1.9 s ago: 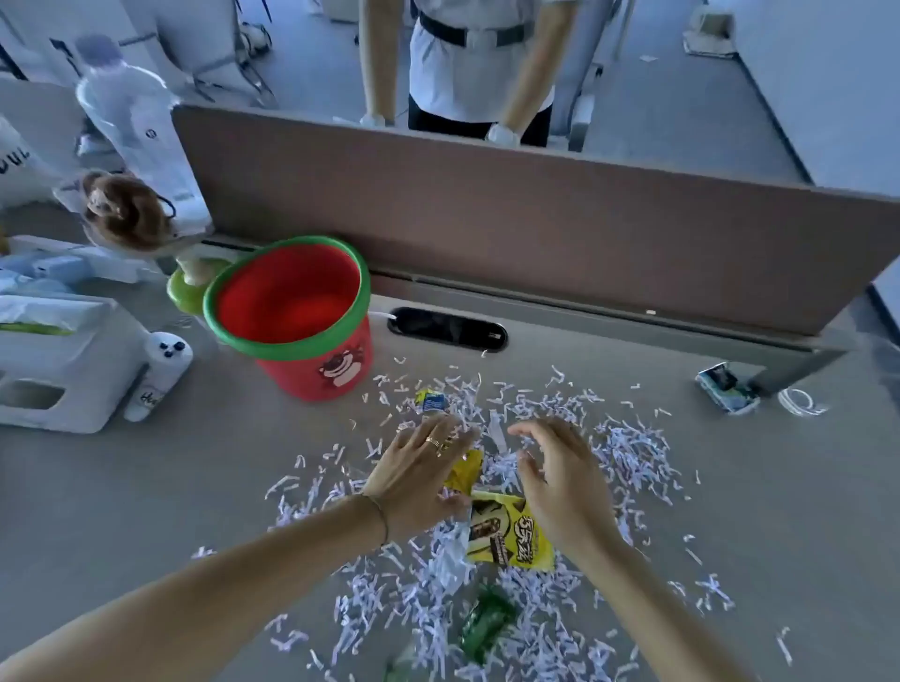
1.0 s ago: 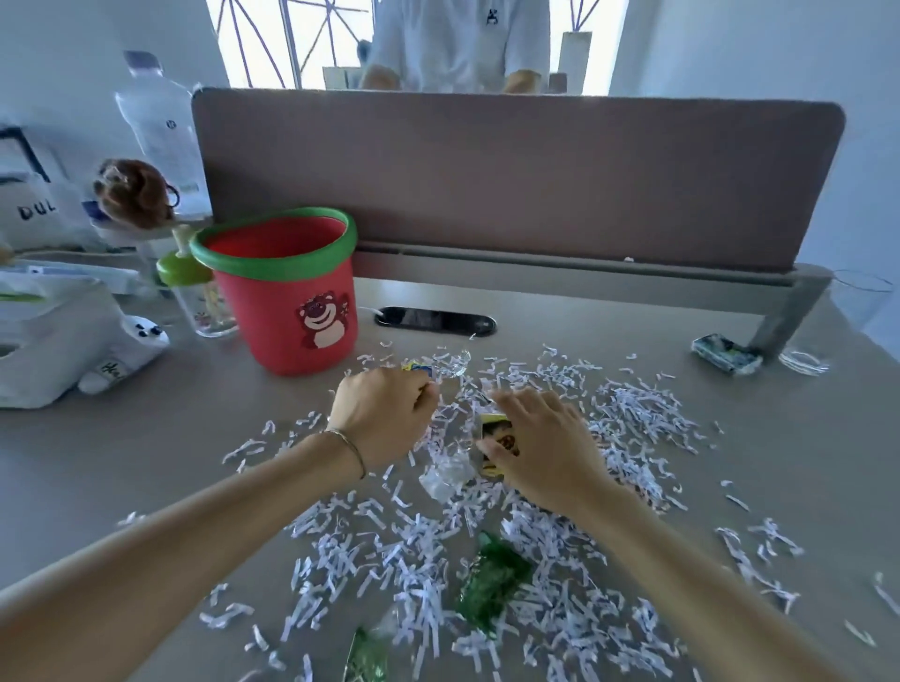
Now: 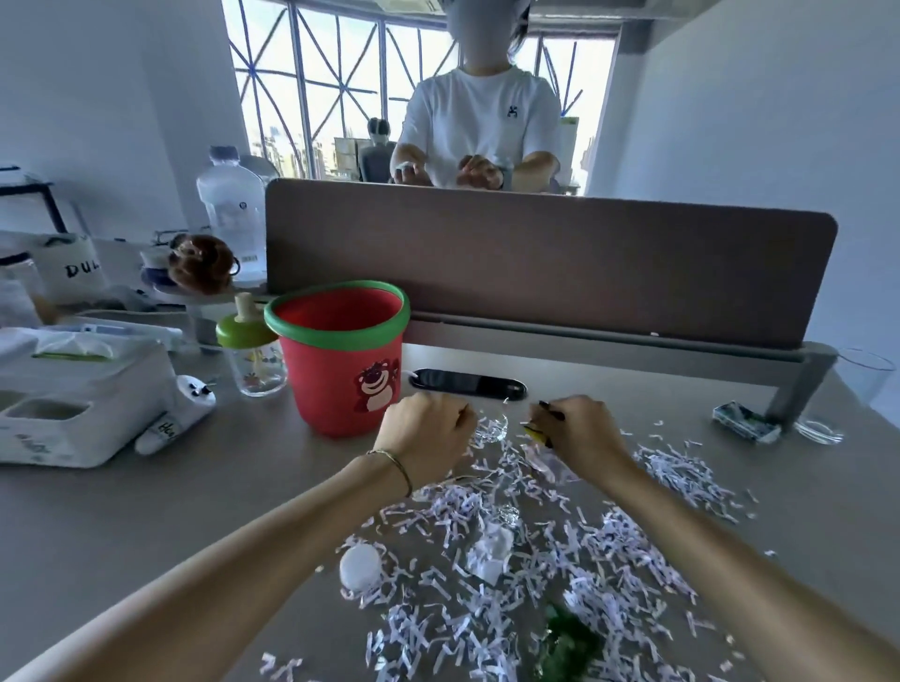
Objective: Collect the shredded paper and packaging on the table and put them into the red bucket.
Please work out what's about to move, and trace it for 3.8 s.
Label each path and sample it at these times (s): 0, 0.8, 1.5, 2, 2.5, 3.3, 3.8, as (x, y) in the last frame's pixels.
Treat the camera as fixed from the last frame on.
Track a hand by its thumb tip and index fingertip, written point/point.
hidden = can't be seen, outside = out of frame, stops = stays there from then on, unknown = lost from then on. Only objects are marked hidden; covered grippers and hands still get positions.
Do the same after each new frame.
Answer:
shredded white paper: (527, 562) (527, 562) (527, 562) (527, 562) (527, 562) (527, 562) (555, 590)
yellow and black snack wrapper: (540, 433) (427, 277) (346, 253) hidden hidden hidden hidden
white bottle cap: (360, 567) (360, 567) (360, 567) (360, 567) (360, 567) (421, 565) hidden
crumpled white wrapper: (491, 553) (491, 553) (491, 553) (491, 553) (491, 553) (491, 553) (478, 523)
left hand: (467, 401)/(446, 434) (357, 269)/(344, 294) (309, 287)/(322, 295) (297, 304)/(305, 305) (303, 350)/(318, 334) (469, 593)/(453, 476) (437, 516)/(427, 523)
right hand: (529, 402)/(554, 447) (436, 265)/(453, 299) (359, 239)/(379, 268) (321, 298)/(332, 300) (360, 312)/(349, 312) (491, 484)/(483, 472) (462, 524)/(461, 458)

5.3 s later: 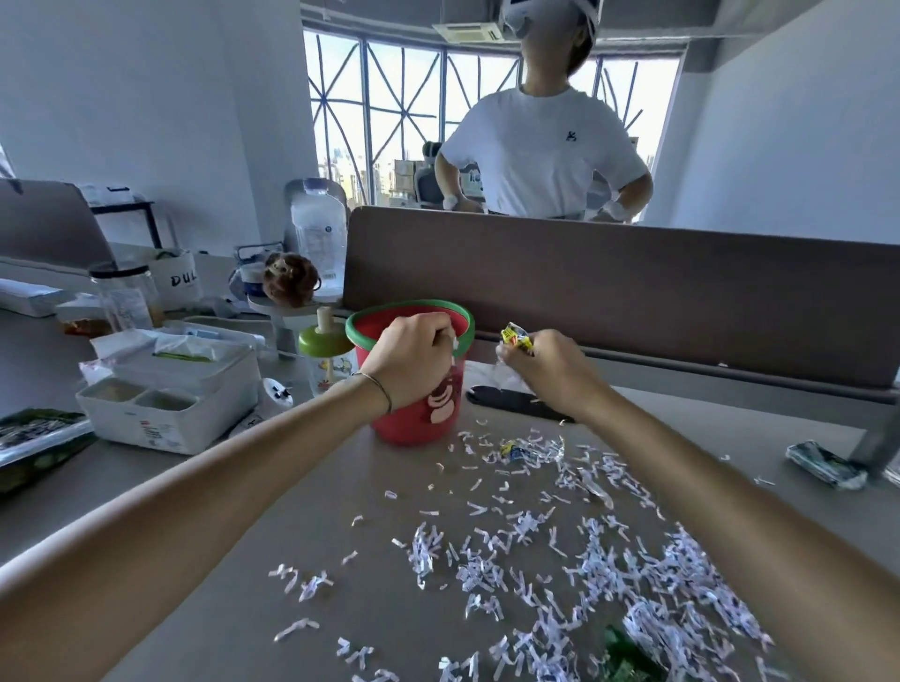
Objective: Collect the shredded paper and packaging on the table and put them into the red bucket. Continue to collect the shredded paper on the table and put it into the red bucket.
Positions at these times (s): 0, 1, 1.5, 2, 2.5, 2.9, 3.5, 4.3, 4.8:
shredded white paper: (591, 570) (591, 570) (591, 570) (591, 570) (591, 570) (591, 570) (674, 650) (654, 610) (580, 481)
crumpled white wrapper: (515, 342) (473, 263) (399, 304) hidden hidden hidden hidden hidden hidden
left hand: (438, 335)/(445, 359) (419, 309)/(413, 318) (373, 317)/(386, 319) (359, 320)/(377, 325) (419, 387)/(433, 372) (483, 543)/(459, 482) (620, 569)/(606, 517) (601, 517)/(563, 530) (564, 444)/(537, 466)
right hand: (498, 345)/(532, 377) (462, 273)/(491, 292) (398, 315)/(421, 320) (415, 324)/(398, 300) (469, 382)/(457, 360) (573, 496)/(552, 462) (666, 578)/(664, 520) (655, 538)/(663, 542) (623, 447)/(653, 481)

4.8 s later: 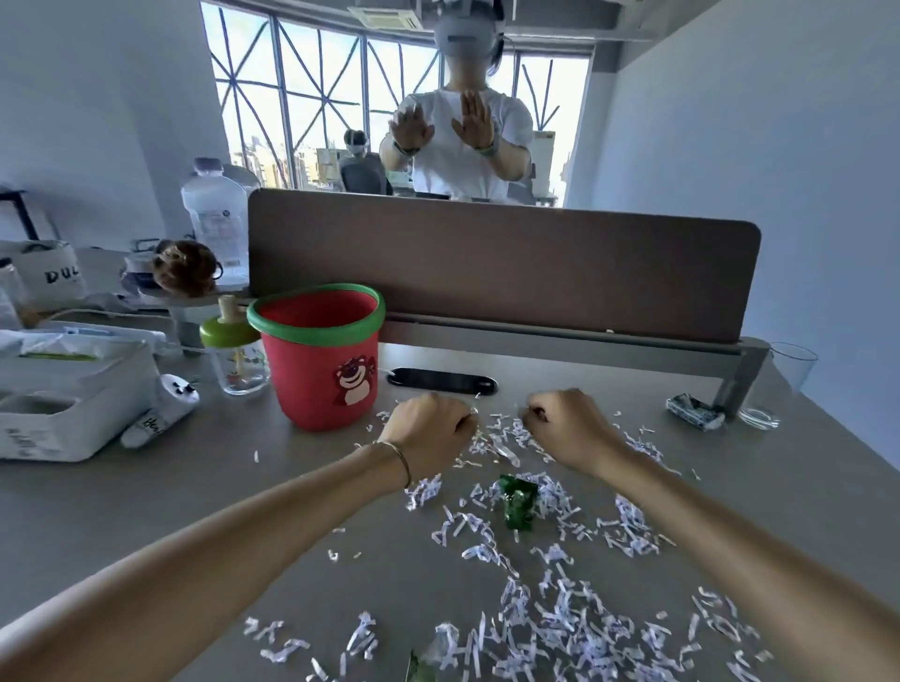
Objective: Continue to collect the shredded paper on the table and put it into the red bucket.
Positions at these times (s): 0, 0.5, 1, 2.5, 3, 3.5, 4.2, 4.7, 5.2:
shredded white paper: (548, 570) (548, 570) (548, 570) (548, 570) (548, 570) (548, 570) (552, 584) (560, 542) (481, 501)
dark green wrapper: (517, 501) (517, 501) (517, 501) (517, 501) (517, 501) (517, 501) (517, 501) (637, 613) (659, 640)
left hand: (469, 412)/(444, 434) (380, 310)/(359, 335) (330, 264)/(313, 291) (255, 312)/(273, 293) (177, 493)/(203, 456) (210, 642)/(188, 525) (484, 541)/(464, 449) (513, 501)/(514, 492) (460, 455)/(441, 413)
right hand: (522, 410)/(546, 436) (409, 304)/(439, 327) (361, 288)/(390, 306) (317, 292)/(320, 306) (279, 438)/(270, 433) (245, 540)/(241, 499) (546, 521)/(537, 471) (601, 507)/(619, 459) (496, 474)/(498, 436)

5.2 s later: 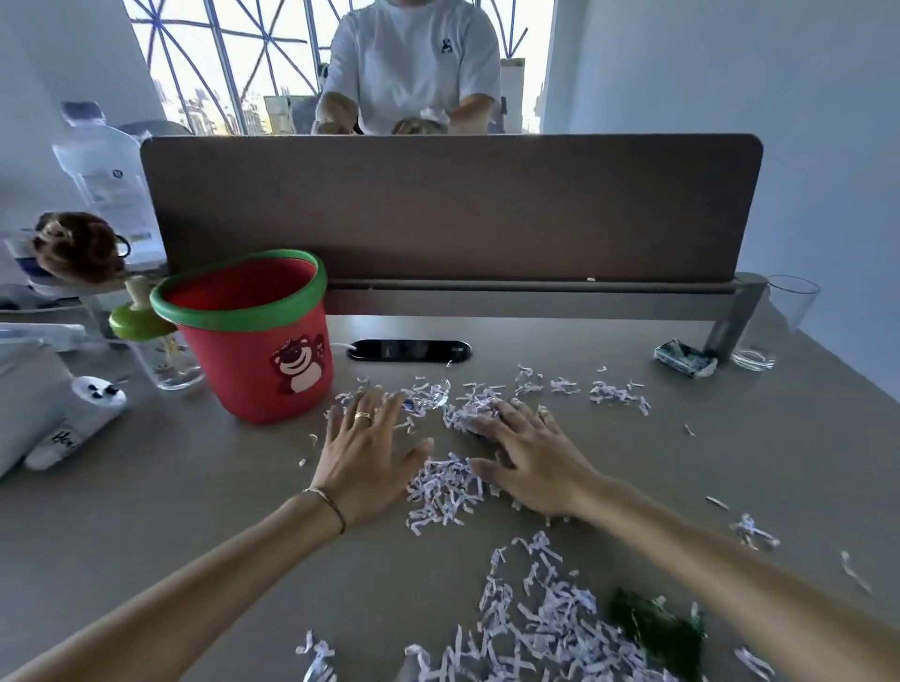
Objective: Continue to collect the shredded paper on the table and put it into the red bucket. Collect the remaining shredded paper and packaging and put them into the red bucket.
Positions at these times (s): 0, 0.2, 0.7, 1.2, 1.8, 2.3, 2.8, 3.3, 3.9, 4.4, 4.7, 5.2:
shredded white paper: (457, 485) (451, 483) (479, 482) (494, 501) (457, 421) (457, 421) (457, 421) (457, 421) (457, 421) (457, 421) (457, 421) (490, 520)
small blue and yellow candy wrapper: (408, 405) (400, 404) (469, 464) hidden hidden hidden hidden hidden hidden hidden hidden hidden
small red-orange candy wrapper: hidden hidden hidden (492, 470) (392, 320) (306, 265) (299, 256) (229, 250) hidden hidden hidden hidden
left hand: (427, 440)/(405, 392) (420, 412)/(391, 381) (479, 523)/(477, 447) (467, 498)/(451, 489) (371, 293)/(343, 313) (270, 227)/(252, 257) (281, 305)/(260, 316) (174, 270)/(215, 277) (199, 274)/(229, 280) (262, 412)/(288, 392) (276, 474)/(287, 425) (406, 460)/(391, 397)
right hand: (470, 456)/(472, 410) (468, 465)/(476, 443) (509, 457)/(543, 479) (491, 456)/(532, 485) (392, 305)/(435, 340) (308, 252)/(338, 282) (306, 240)/(337, 262) (236, 235)/(263, 261) (253, 246)/(252, 261) (347, 345)/(350, 362) (336, 405)/(337, 385) (463, 474)/(446, 425)

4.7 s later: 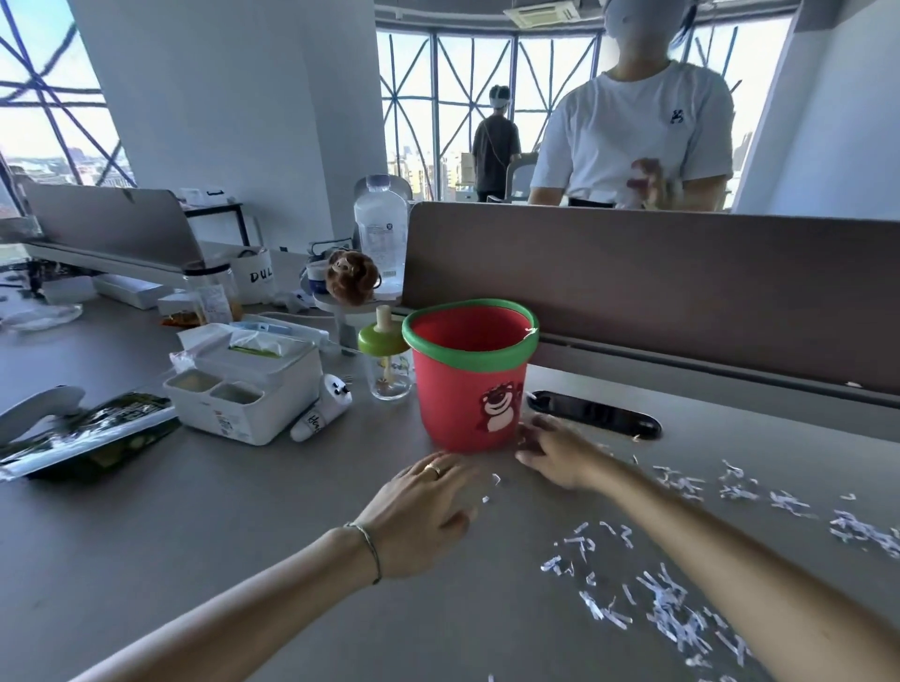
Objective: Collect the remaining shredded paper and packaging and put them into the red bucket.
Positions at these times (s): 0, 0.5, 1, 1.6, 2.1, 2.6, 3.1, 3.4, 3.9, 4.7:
shredded white paper: (668, 591) (708, 645) outside (746, 662) outside outside outside stops
dark green wrapper: outside outside outside outside outside outside (836, 672) (801, 652) (755, 473) (547, 301)
left hand: (473, 507)/(487, 462) (595, 534)/(579, 460) (707, 492)/(673, 448) (654, 558)/(651, 504) outside/(801, 616) (755, 627)/(717, 616) (749, 621)/(694, 620) (751, 595)/(695, 604) (665, 459)/(627, 480) (495, 265)/(467, 298)
right hand: (517, 452)/(517, 431) (664, 574)/(643, 511) outside (721, 529)/(709, 488) outside/(802, 625) outside/(795, 629) (811, 649)/(831, 668) (777, 635)/outside (724, 462)/(775, 493) (530, 304)/(566, 322)

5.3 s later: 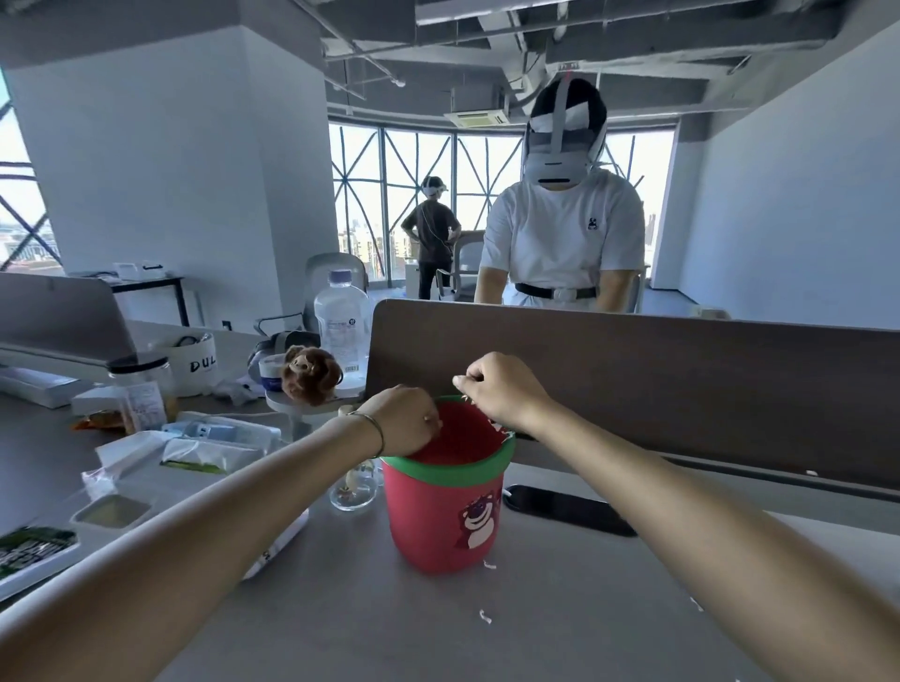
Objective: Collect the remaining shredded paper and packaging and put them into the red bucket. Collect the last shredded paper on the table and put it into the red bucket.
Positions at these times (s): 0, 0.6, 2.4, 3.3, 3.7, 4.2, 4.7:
left hand: (436, 424)/(429, 439) (427, 418)/(393, 446) outside outside outside outside outside
right hand: (458, 378)/(486, 398) (435, 409)/(444, 424) outside outside outside outside outside

